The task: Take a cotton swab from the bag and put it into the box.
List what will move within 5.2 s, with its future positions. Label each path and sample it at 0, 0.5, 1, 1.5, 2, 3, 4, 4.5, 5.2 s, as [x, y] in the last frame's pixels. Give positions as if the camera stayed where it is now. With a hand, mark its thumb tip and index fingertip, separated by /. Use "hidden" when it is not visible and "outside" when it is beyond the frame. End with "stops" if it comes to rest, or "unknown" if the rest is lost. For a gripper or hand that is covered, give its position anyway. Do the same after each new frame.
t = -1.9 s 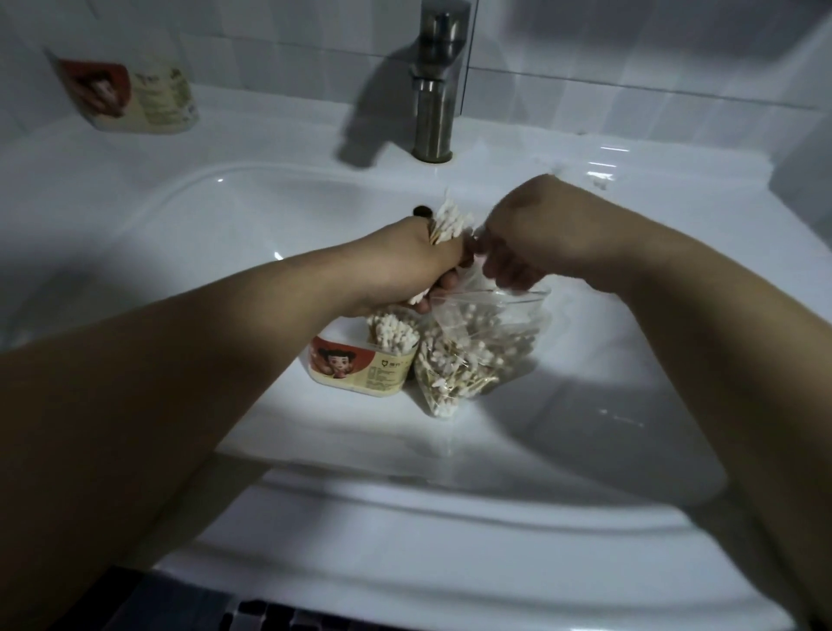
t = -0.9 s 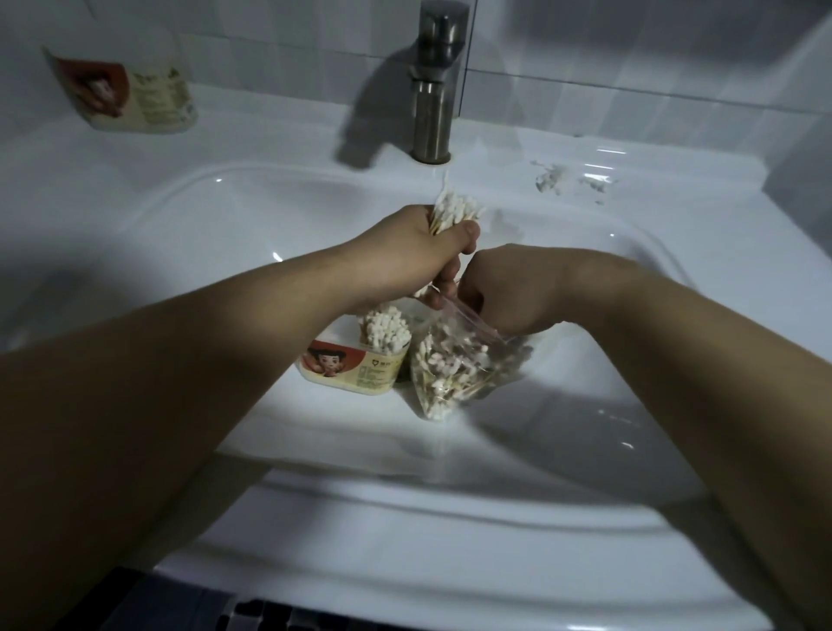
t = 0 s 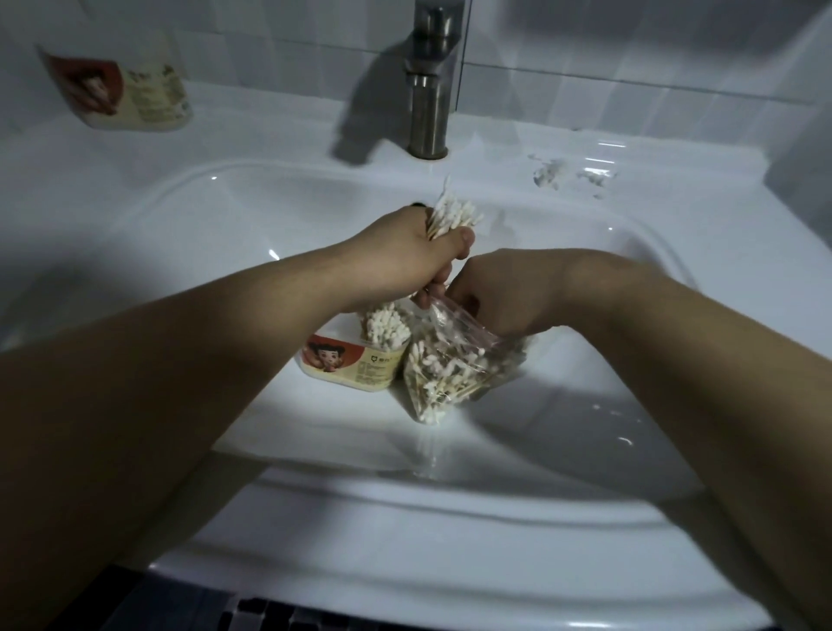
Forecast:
bundle of cotton swabs: [447, 226] [443, 221] [440, 225] [431, 216] [435, 203] [434, 193] [433, 239] [431, 261] [436, 234]
clear plastic bag of cotton swabs: [455, 358] [458, 350] [461, 351] [473, 349] [473, 349] [473, 349] [442, 371] [443, 362] [433, 356]
few cotton swabs: hidden hidden [482, 257] [482, 225] [479, 206] hidden hidden hidden hidden
left hand: [466, 224]/[460, 261] [460, 218]/[447, 257] [458, 221]/[452, 254] [460, 195]/[466, 222] [467, 229]/[475, 230] [469, 201]/[473, 219] [455, 266]/[441, 295] [436, 325]/[422, 309] [443, 278]/[432, 268]
right hand: [484, 314]/[475, 326] [473, 287]/[468, 303] [473, 274]/[478, 280] [471, 225]/[479, 227] [489, 196]/[488, 202] [477, 185]/[471, 190] [429, 361]/[434, 329] [467, 327]/[446, 310] [442, 304]/[462, 321]

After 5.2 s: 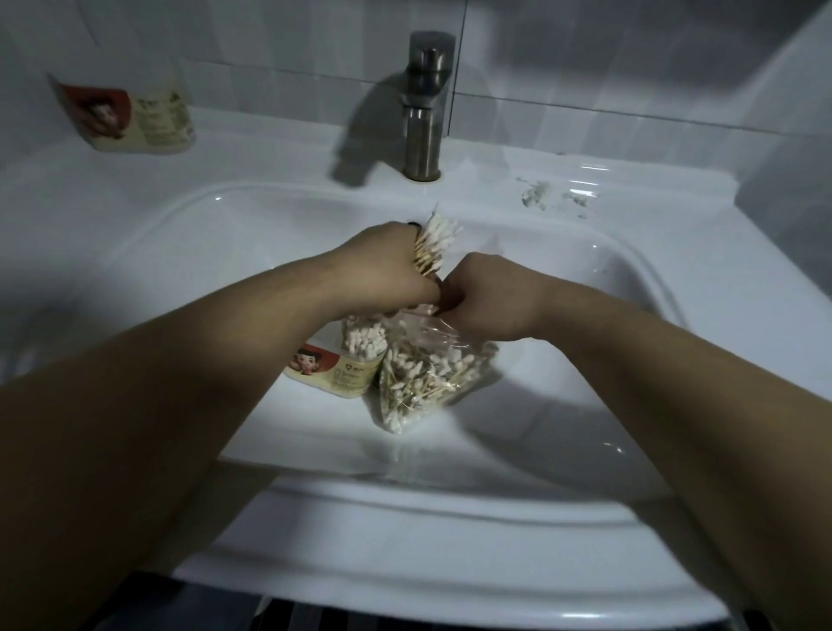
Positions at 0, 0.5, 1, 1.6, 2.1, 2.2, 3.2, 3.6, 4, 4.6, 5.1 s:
bundle of cotton swabs: [430, 252] [428, 269] [435, 249] [435, 253] [417, 207] [424, 214] [434, 236] [440, 245] [434, 246] [439, 236] [443, 246]
clear plastic bag of cotton swabs: [429, 368] [444, 368] [447, 364] [447, 363] [449, 359] [449, 359] [444, 372] [441, 375] [442, 364] [451, 361] [451, 361]
few cotton swabs: hidden [458, 288] [466, 271] [480, 290] [465, 251] [457, 244] hidden hidden hidden hidden hidden
few cotton swabs: hidden hidden hidden hidden hidden hidden hidden hidden [456, 286] [474, 244] [481, 231]
left hand: [438, 294]/[427, 284] [431, 317]/[432, 308] [459, 296]/[453, 273] [446, 275]/[447, 280] [447, 205]/[452, 236] [457, 216]/[463, 239] [461, 240]/[449, 264] [461, 251]/[448, 279] [453, 252]/[453, 275] [460, 256]/[464, 264] [468, 255]/[459, 280]
right hand: [437, 319]/[456, 334] [464, 295]/[482, 311] [468, 274]/[479, 288] [481, 290]/[489, 304] [465, 231]/[472, 251] [464, 220]/[469, 239] [473, 328]/[448, 325] [452, 326]/[434, 339] [470, 295]/[460, 292] [472, 259]/[473, 246] [477, 247]/[474, 236]

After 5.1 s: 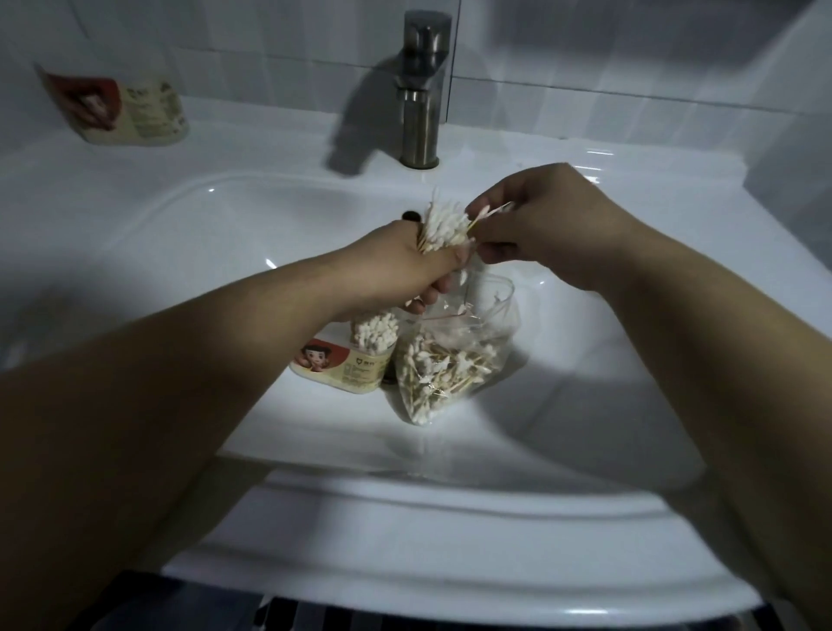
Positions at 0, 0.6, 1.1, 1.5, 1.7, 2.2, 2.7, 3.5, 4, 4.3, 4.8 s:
bundle of cotton swabs: [441, 234] [433, 214] [428, 219] [428, 218] [418, 212] [431, 222] [437, 231] [434, 251] [429, 240] [428, 216] [427, 216]
clear plastic bag of cotton swabs: [451, 350] [451, 350] [451, 350] [451, 350] [451, 350] [444, 368] [438, 368] [442, 368] [447, 363] stops
few cotton swabs: hidden hidden hidden hidden hidden hidden hidden hidden [464, 274] [465, 240] [466, 238]
left hand: [467, 244]/[458, 270] [460, 234]/[466, 245] [461, 221]/[459, 249] [451, 228]/[451, 242] [446, 223]/[442, 238] [458, 237]/[444, 252] [461, 247]/[447, 264] [449, 269]/[437, 293] [446, 247]/[445, 272] [461, 222]/[465, 244] [450, 261]/[455, 251]
right hand: [476, 235]/[473, 224] [464, 211]/[463, 203] [468, 207]/[435, 191] [487, 223]/[444, 203] [475, 292]/[445, 287] [477, 338]/[468, 352] [476, 337]/[467, 353] [473, 325]/[484, 346] [462, 276]/[480, 297] [465, 239]/[475, 259] [464, 241]/[477, 260]

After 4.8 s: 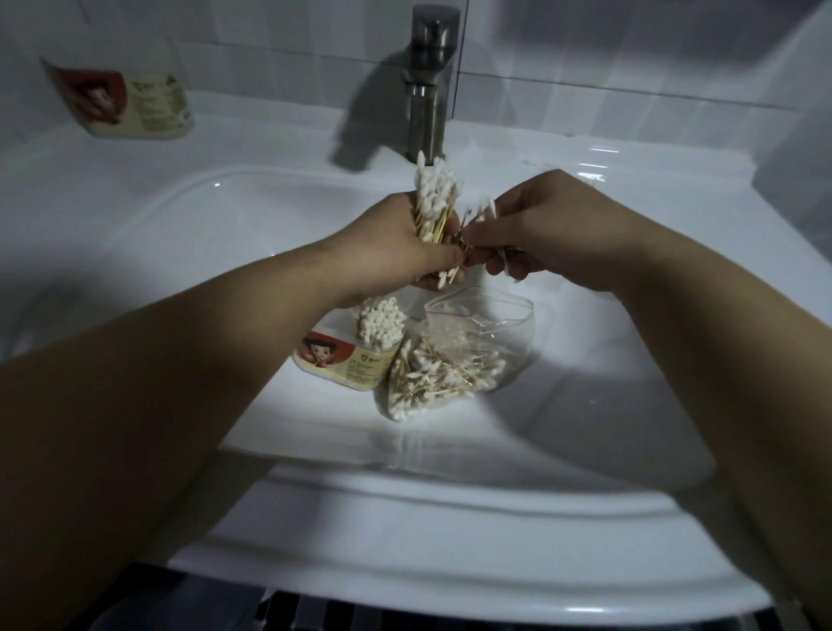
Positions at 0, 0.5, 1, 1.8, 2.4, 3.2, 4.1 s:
bundle of cotton swabs: [434, 212] [419, 204] [427, 213] [422, 205] [414, 197] [429, 204] [423, 222]
left hand: [457, 258]/[462, 248] [437, 242]/[444, 227] [457, 205]/[468, 239] [462, 210]/[460, 221] [450, 194]/[457, 202] [466, 228]/[465, 234] [456, 235]/[471, 234]
right hand: [471, 237]/[483, 257] [481, 234]/[485, 245] [465, 236]/[470, 252] [477, 169]/[482, 211] [484, 165]/[449, 198] [465, 158]/[435, 146] [395, 307]/[415, 143]

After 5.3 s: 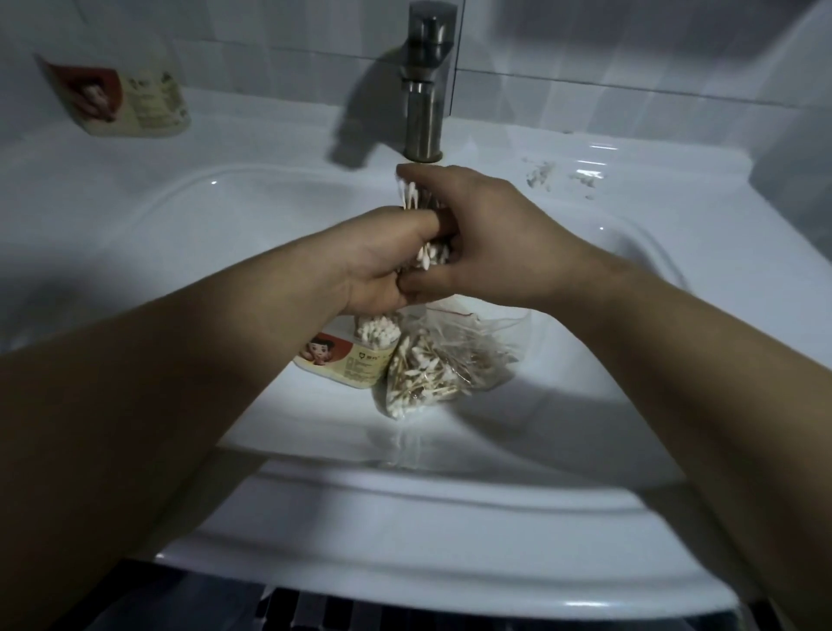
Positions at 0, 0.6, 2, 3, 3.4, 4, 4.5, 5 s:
bundle of cotton swabs: [422, 225] [397, 195] [422, 222] [436, 242] [436, 239] [416, 211] [399, 190] [393, 180]
clear plastic bag of cotton swabs: [449, 358] [449, 358] [453, 350] [453, 348] [454, 345] [461, 342] stops
left hand: [460, 233]/[473, 239] [435, 171]/[437, 197] [465, 204]/[465, 225] [470, 255]/[466, 271] [455, 280]/[455, 255] [437, 240]/[443, 227] [416, 217]/[429, 206] [442, 185]/[419, 200]
right hand: [404, 288]/[402, 164] [480, 305]/[477, 324] [487, 308]/[481, 322] [483, 278]/[479, 287] [485, 269]/[493, 282] [491, 274]/[493, 287] [492, 268]/[500, 282] [476, 264]/[487, 284]

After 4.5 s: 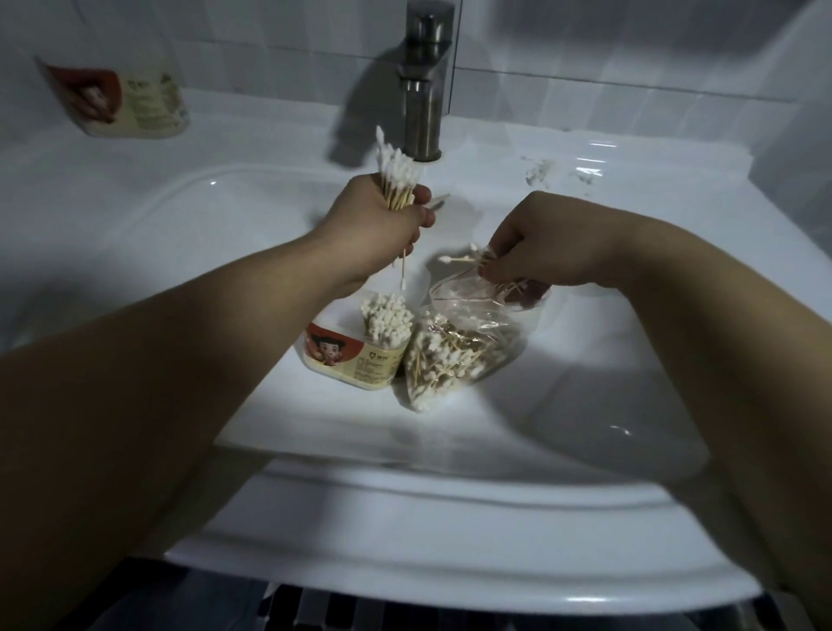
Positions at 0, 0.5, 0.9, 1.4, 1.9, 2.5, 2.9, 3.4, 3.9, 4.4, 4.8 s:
bundle of cotton swabs: [398, 189] [392, 179] [363, 165] [382, 181] [386, 171] [405, 186] [419, 196] [418, 192] [405, 180] [382, 168] [385, 169]
tangled clump of cotton swabs: [478, 260] [472, 256] [466, 262] [471, 248] [484, 209] [508, 183] [487, 185] [502, 184] [478, 188] [454, 196] [448, 210]
left hand: [415, 216]/[428, 205] [440, 183]/[417, 199] [401, 204]/[390, 185] [412, 215]/[414, 187] [439, 163]/[428, 185] [446, 216]/[435, 210] [468, 217]/[467, 223] [450, 206]/[455, 217] [461, 186]/[461, 204] [438, 149]/[430, 188] [435, 169]/[428, 188]
right hand: [491, 267]/[499, 280] [475, 262]/[486, 282] [474, 270]/[492, 290] [475, 254]/[486, 271] [492, 197]/[493, 211] [504, 173]/[510, 184] [485, 185]/[475, 188] [502, 177]/[496, 182] [469, 186]/[462, 197] [454, 214]/[460, 231] [451, 220]/[455, 245]

